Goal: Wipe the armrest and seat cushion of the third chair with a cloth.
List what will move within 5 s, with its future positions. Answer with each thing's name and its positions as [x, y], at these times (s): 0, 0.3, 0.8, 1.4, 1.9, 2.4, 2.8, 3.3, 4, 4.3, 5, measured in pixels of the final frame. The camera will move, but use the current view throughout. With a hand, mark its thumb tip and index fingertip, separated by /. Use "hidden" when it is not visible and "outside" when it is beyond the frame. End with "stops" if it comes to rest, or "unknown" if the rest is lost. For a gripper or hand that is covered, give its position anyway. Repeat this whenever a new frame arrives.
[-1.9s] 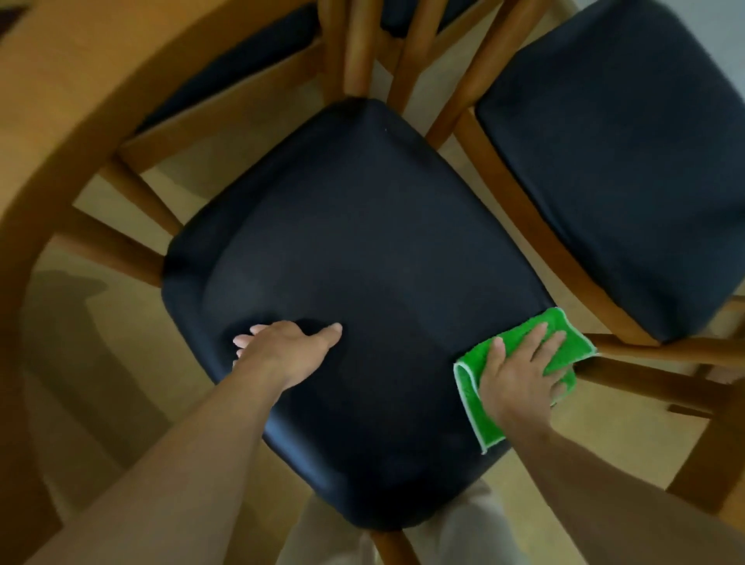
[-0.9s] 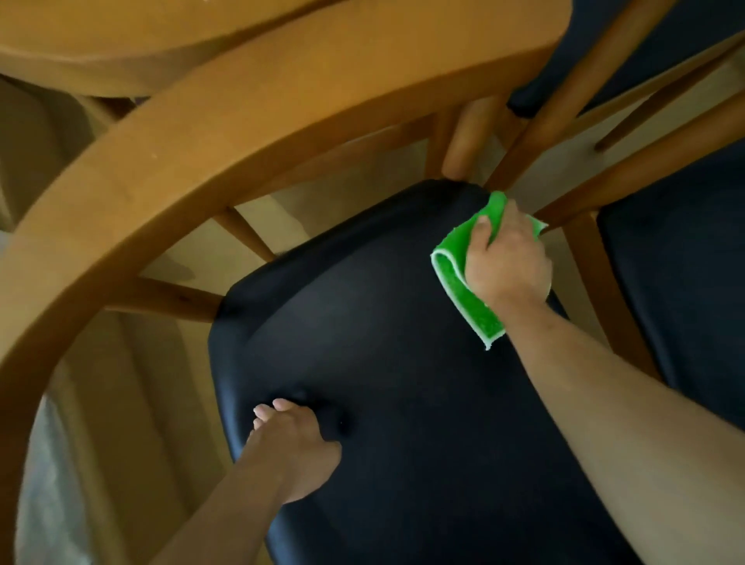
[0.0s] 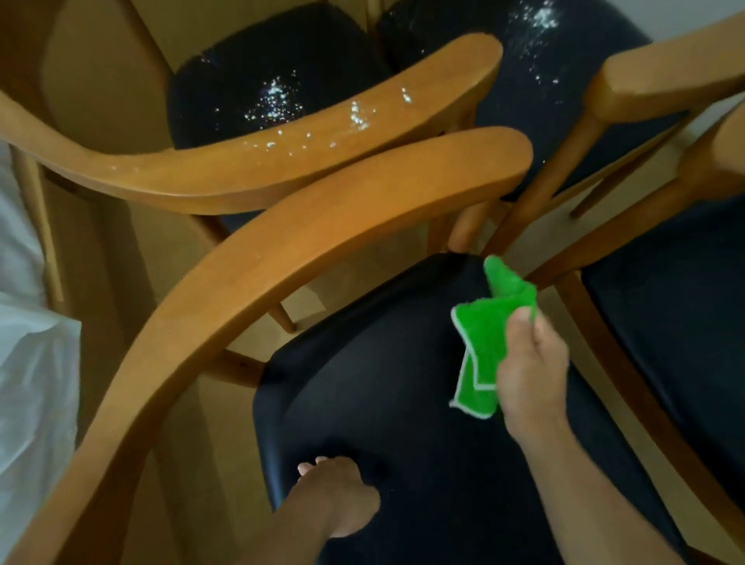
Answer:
green cleaning cloth: [491, 338] [458, 109] [431, 97] [449, 71] [446, 64] [453, 60] [429, 72] [467, 56] [260, 143] [339, 117] [19, 121]
left hand: [366, 494]/[340, 470] [349, 374]/[353, 352] [155, 128]/[150, 144] [176, 112]/[178, 157] [199, 134]/[191, 168] [189, 128]/[186, 168] [189, 129]/[186, 169] [195, 142]/[179, 173] [184, 115]/[187, 165] [130, 87]/[155, 122] outside
right hand: [517, 306]/[486, 311] [492, 40]/[457, 87] [454, 19]/[427, 57] [410, 56]/[454, 28] [413, 51]/[458, 28] [416, 56]/[456, 25] [389, 67]/[444, 48] [433, 43]/[490, 23] [192, 127]/[229, 150] [293, 91]/[330, 116] outside/[63, 137]

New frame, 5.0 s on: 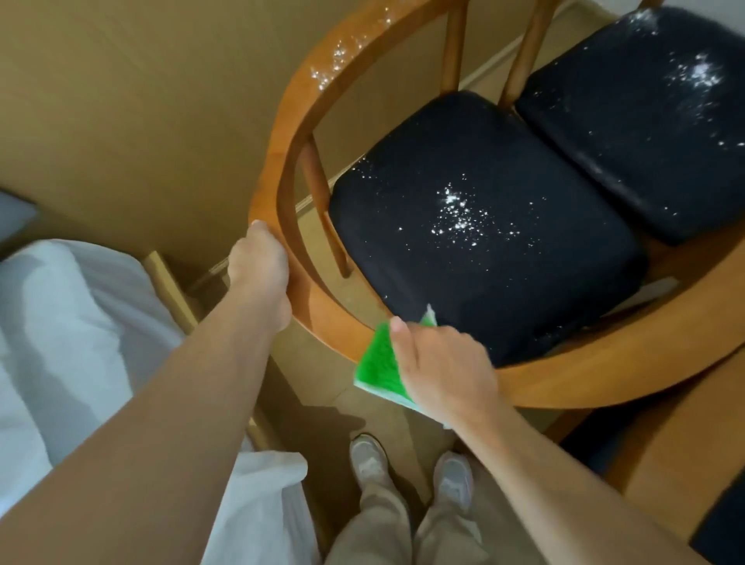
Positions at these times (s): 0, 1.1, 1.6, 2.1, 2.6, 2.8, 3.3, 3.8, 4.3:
green cleaning cloth: [402, 363] [465, 397] [421, 255] [384, 137] [354, 39] [411, 4] [353, 45] [389, 11] outside
right hand: [397, 318]/[409, 354] [433, 348]/[439, 356] unknown

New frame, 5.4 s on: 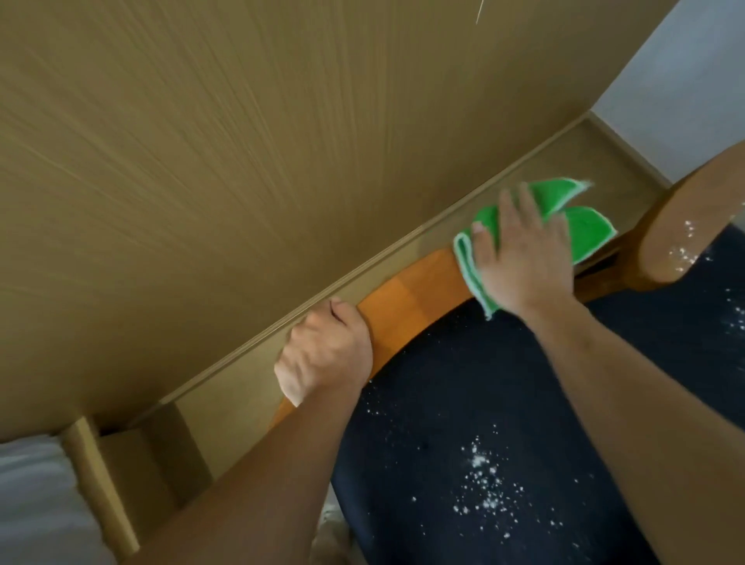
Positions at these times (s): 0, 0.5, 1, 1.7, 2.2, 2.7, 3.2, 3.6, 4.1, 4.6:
green cleaning cloth: [526, 237] [496, 263] [493, 377] [483, 337] [464, 355] [482, 342] [439, 371] [462, 350] [392, 405] [369, 439]
left hand: [332, 298]/[340, 316] [333, 295]/[333, 310] [334, 294]/[335, 308] [338, 291]/[340, 305] [338, 289]/[343, 307] [337, 290]/[344, 312] [336, 291]/[339, 308] stops
right hand: [476, 222]/[502, 191] [455, 273]/[463, 247] [525, 355]/[491, 375] [439, 321]/[468, 300] [426, 351]/[447, 315] [445, 332]/[471, 305] [397, 371]/[419, 336] [426, 346]/[443, 313] [360, 420]/[352, 380] [332, 455]/[339, 409]

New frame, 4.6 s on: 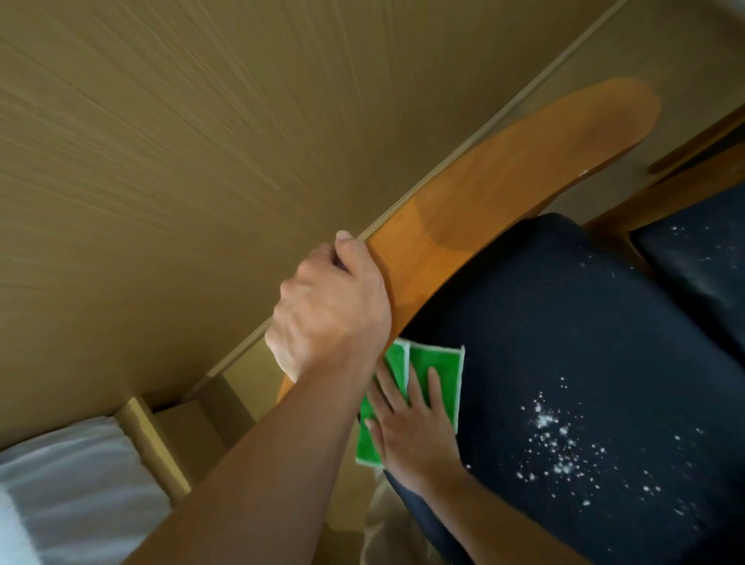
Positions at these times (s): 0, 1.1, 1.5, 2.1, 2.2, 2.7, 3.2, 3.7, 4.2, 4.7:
green cleaning cloth: [410, 402] [527, 438] [556, 440] [611, 376] [556, 426] [627, 360] [513, 529] [565, 365] [610, 429] [672, 481]
left hand: [331, 228]/[339, 252] [469, 349]/[464, 328] [449, 375]/[387, 348] [465, 389]/[386, 352] [464, 388]/[384, 351] [460, 385]/[381, 349] [460, 385]/[381, 348] [460, 381]/[380, 348] [463, 384]/[383, 350] [464, 387]/[384, 351]
right hand: [370, 422]/[372, 372] [486, 440]/[500, 389] [508, 436]/[537, 393] [563, 367]/[600, 332] [509, 430]/[531, 382] [586, 355]/[620, 316] [481, 556]/[483, 490] [537, 380]/[563, 317] [683, 475]/[687, 425] [607, 442]/[657, 410]

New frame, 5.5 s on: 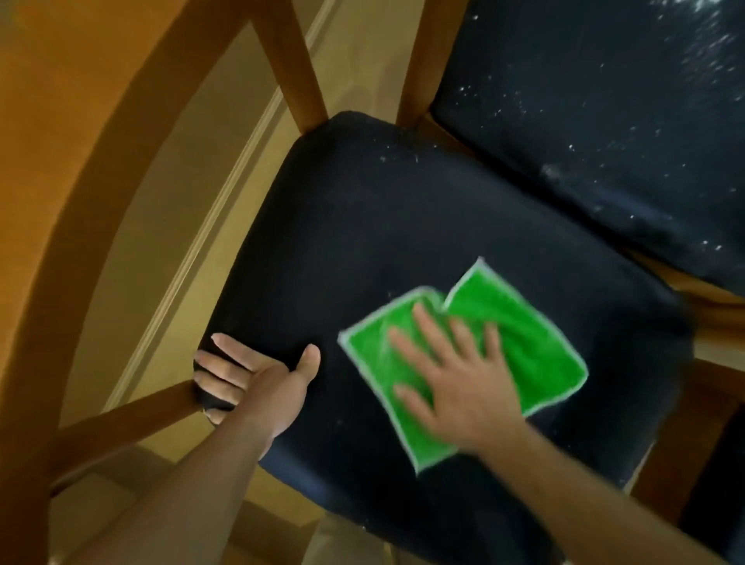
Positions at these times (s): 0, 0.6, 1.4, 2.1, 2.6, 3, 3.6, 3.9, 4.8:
green cleaning cloth: [463, 359] [406, 447] [534, 368] [573, 425] [449, 451] [597, 357] [607, 371] [532, 506] [499, 519]
left hand: [314, 340]/[217, 339] [308, 342]/[210, 338] [305, 346]/[248, 361] [319, 338]/[237, 309] [432, 326]/[308, 277] [429, 326]/[312, 278] stops
right hand: [397, 383]/[392, 324] [362, 512]/[340, 454] [476, 367]/[495, 313] [520, 385]/[566, 353] [386, 446]/[405, 395] [546, 328]/[593, 300] [559, 340]/[587, 303] [511, 461]/[569, 471] unknown

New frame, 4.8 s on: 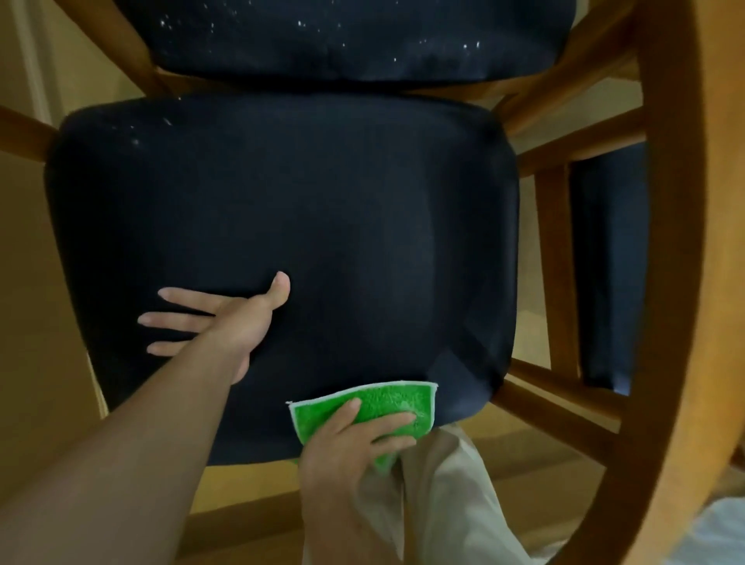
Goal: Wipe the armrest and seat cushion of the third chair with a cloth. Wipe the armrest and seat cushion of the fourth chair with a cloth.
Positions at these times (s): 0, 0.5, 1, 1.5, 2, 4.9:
green cleaning cloth: [435, 368] [426, 381] [445, 269] [384, 225] [132, 153] outside

